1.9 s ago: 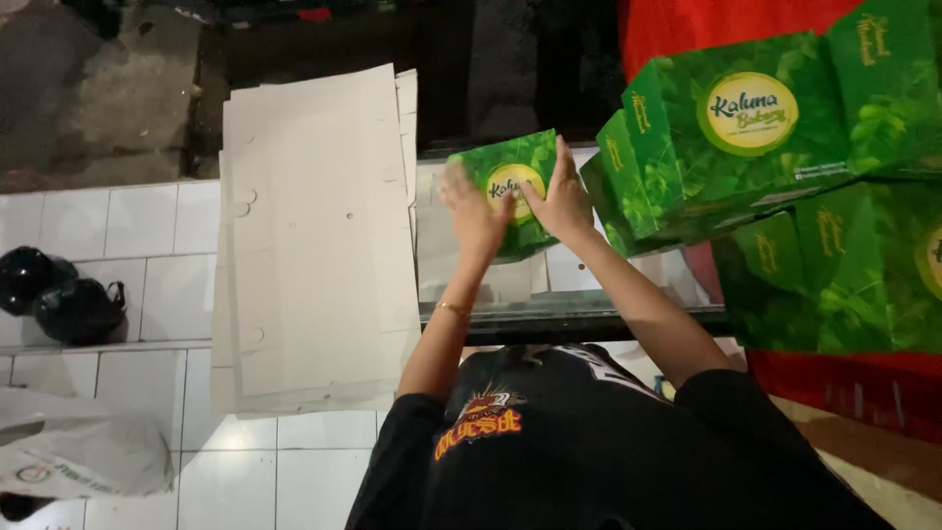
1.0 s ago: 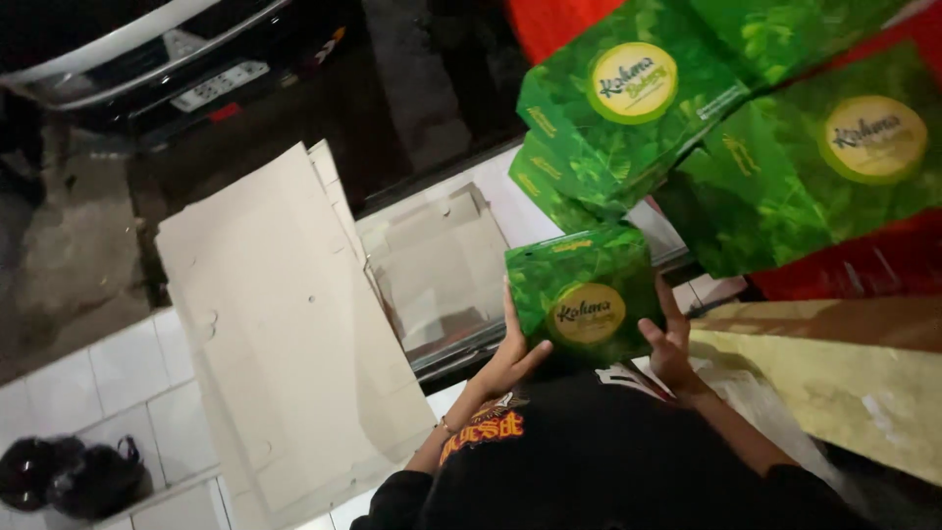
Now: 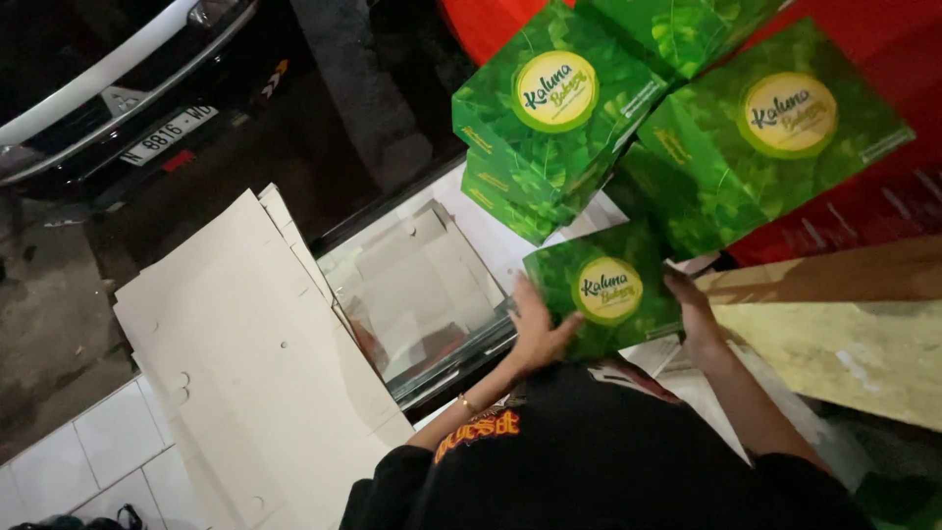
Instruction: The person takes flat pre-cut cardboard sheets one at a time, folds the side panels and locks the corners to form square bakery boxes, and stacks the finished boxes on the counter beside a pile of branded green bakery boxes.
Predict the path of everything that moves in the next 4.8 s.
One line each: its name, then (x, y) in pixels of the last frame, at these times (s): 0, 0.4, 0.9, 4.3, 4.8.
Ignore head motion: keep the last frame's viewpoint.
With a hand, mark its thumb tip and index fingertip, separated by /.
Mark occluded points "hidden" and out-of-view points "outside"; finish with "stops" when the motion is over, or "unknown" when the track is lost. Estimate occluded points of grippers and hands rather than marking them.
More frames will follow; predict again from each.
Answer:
small green bakery box: (603, 290) (610, 285) (602, 273) (607, 258) (607, 258)
stack of small green bakery boxes: (549, 125) (550, 120) (550, 120) (600, 81) (618, 67)
left hand: (580, 317)/(522, 272) (599, 214)/(493, 185) (568, 213)/(486, 170) (494, 167)/(473, 155) (454, 141)/(457, 130)
right hand: (669, 278)/(657, 265) (665, 317)/(663, 275) (664, 299)/(660, 291) unknown

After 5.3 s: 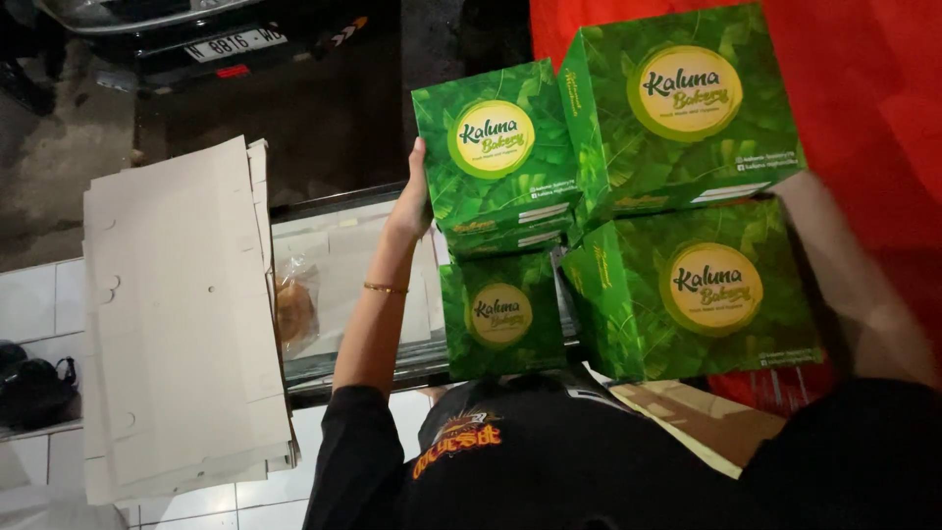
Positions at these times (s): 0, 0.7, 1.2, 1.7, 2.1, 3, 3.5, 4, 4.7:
small green bakery box: (500, 315) (502, 309) (518, 291) (504, 294) stops
pre-cut cardboard box sheet with green printed side: (183, 309) (183, 309) (183, 309) (183, 309) (125, 311) (40, 339) (41, 344) (94, 319) (107, 305)
left hand: (417, 141)/(457, 140) (461, 316)/(419, 281) (482, 308)/(447, 271) (372, 302)/(355, 273) (309, 434)/(277, 357) (259, 392)/(254, 398) (248, 383)/(260, 369) (244, 346)/(235, 354) (233, 343)/(172, 352)
right hand: outside (851, 269)/(799, 252) (770, 320)/(752, 297) (576, 393)/(569, 377) (481, 417)/(480, 416) (386, 408)/(385, 402) (405, 406)/(397, 389) (420, 405)/(413, 381) (409, 409)/(404, 381)

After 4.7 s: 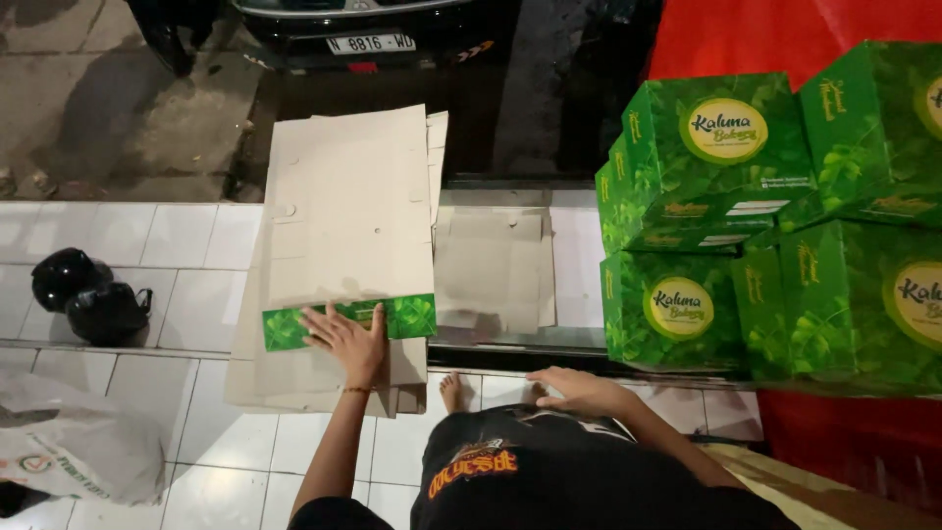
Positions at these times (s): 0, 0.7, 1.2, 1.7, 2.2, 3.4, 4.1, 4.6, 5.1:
pre-cut cardboard box sheet with green printed side: (350, 231) (331, 239) (289, 239) (372, 255) (292, 217) (391, 275) (401, 282) (413, 290) (410, 275)
left hand: (379, 306)/(324, 303) (347, 314)/(352, 301) (356, 298)/(358, 291) (400, 269)/(417, 265) (462, 303)/(472, 285) (432, 290)/(448, 286) (426, 291)/(417, 284) (465, 299)/(413, 284) (426, 292)/(421, 269)
right hand: (540, 403)/(529, 376) (495, 387)/(489, 360) (457, 360)/(463, 318) (476, 324)/(489, 286) (451, 329)/(438, 266) (486, 292)/(503, 236) (482, 297)/(500, 249) (443, 343)/(463, 285) (478, 316)/(489, 274)

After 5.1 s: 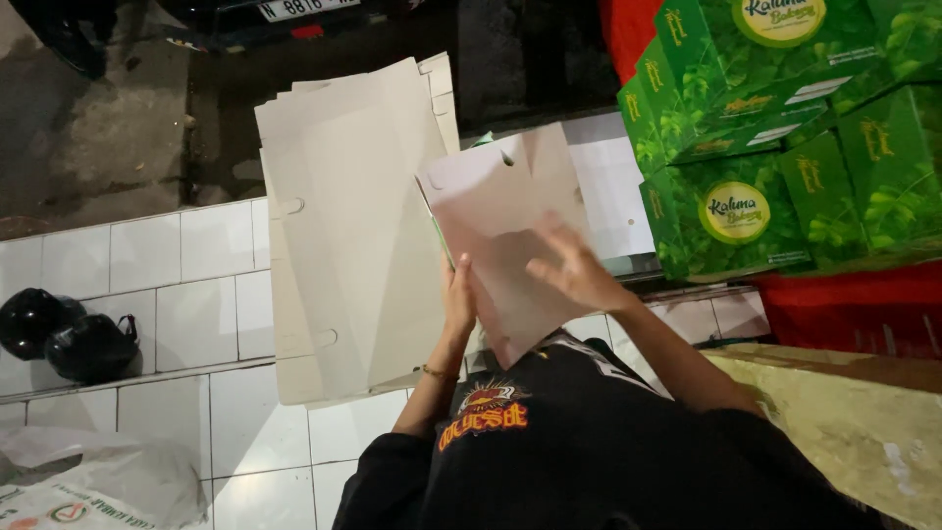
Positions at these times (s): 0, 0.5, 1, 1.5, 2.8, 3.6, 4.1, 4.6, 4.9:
pre-cut cardboard box sheet with green printed side: (508, 236) (524, 232) (545, 247) (574, 249) (564, 241) (527, 253) (445, 185) (476, 177) (484, 186)
left hand: (467, 257)/(453, 233) (458, 260)/(472, 260) (461, 269)/(463, 248) (475, 267)/(481, 247) (493, 250)/(493, 227) (411, 274)/(416, 279) (460, 290)/(461, 284) (444, 306)/(483, 300) (471, 298)/(478, 302)
right hand: (533, 272)/(531, 226) (599, 227)/(607, 221) (686, 237)/(638, 217) (710, 188)/(643, 170) (514, 257)/(506, 248) (597, 208)/(619, 169) (519, 282)/(516, 235) (545, 292)/(541, 289) (548, 318)/(543, 308)

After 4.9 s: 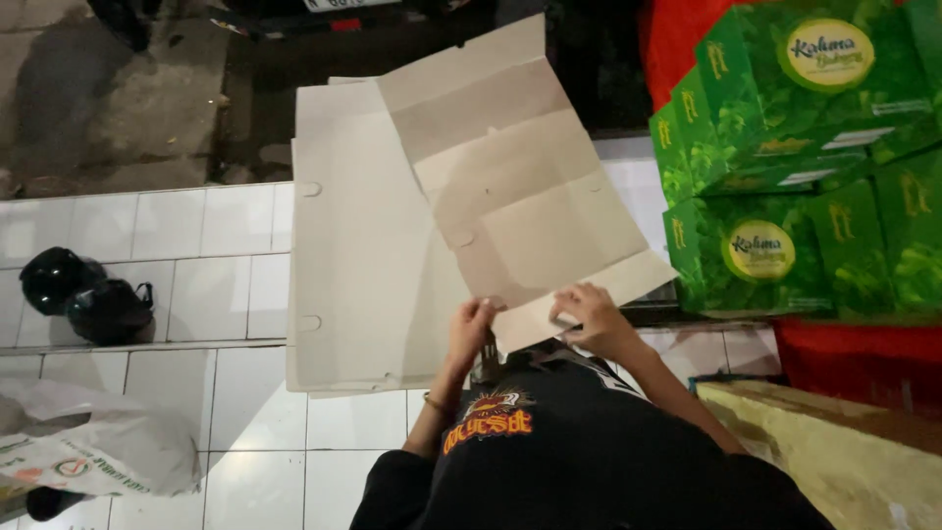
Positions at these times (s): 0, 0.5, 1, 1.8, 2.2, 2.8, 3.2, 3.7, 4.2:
pre-cut cardboard box sheet with green printed side: (512, 191) (521, 181) (529, 196) (552, 194) (550, 196) (564, 188) (562, 187) (558, 186) (552, 188)
left hand: (487, 301)/(493, 305) (515, 302)/(513, 315) (532, 312)/(522, 324) (534, 299)/(535, 309) (540, 302)/(534, 308) (532, 293)/(523, 299) (534, 294)/(524, 288) (489, 259)/(478, 261) (568, 324)/(559, 310)
right hand: (564, 328)/(560, 318) (543, 308)/(555, 308) (545, 319)/(551, 318) (549, 309)/(552, 299) (550, 310)/(553, 297) (550, 293)/(539, 286) (564, 283)/(558, 269) (606, 286)/(634, 244) (598, 299)/(588, 302)

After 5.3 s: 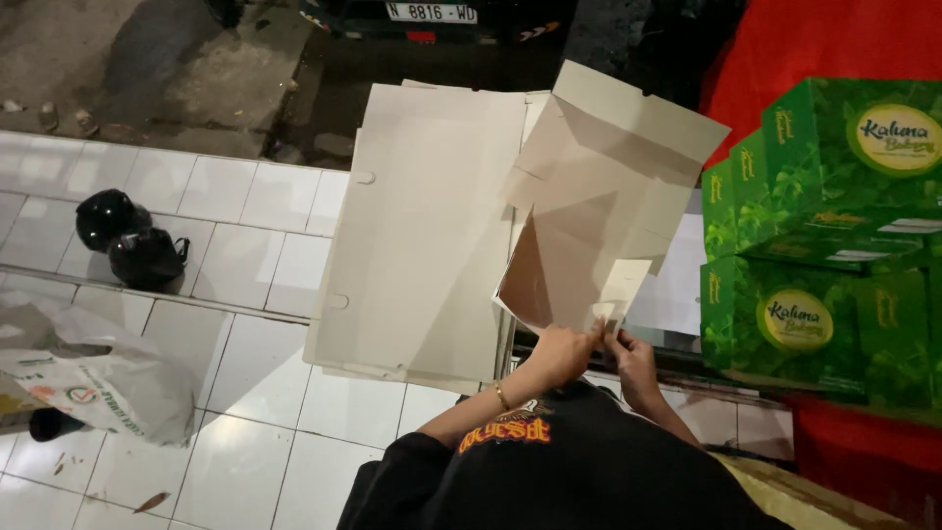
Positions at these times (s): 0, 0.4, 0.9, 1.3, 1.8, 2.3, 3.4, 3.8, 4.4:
pre-cut cardboard box sheet with green printed side: (601, 213) (596, 214) (594, 211) (599, 211) (597, 199) (616, 245) (611, 271) stops
left hand: (582, 348)/(599, 313) (586, 347)/(597, 313) (599, 341)/(600, 315) (605, 351)/(602, 312) (597, 308)/(583, 309) (629, 276)/(621, 265) (631, 337)/(637, 295) (642, 335)/(638, 289) (649, 331)/(648, 305)
right hand: (609, 331)/(599, 332) (617, 330)/(607, 325) (614, 328)/(605, 331) (611, 324)/(600, 327) (638, 290)/(640, 276) (631, 290)/(670, 251) (649, 310)/(642, 306) stops

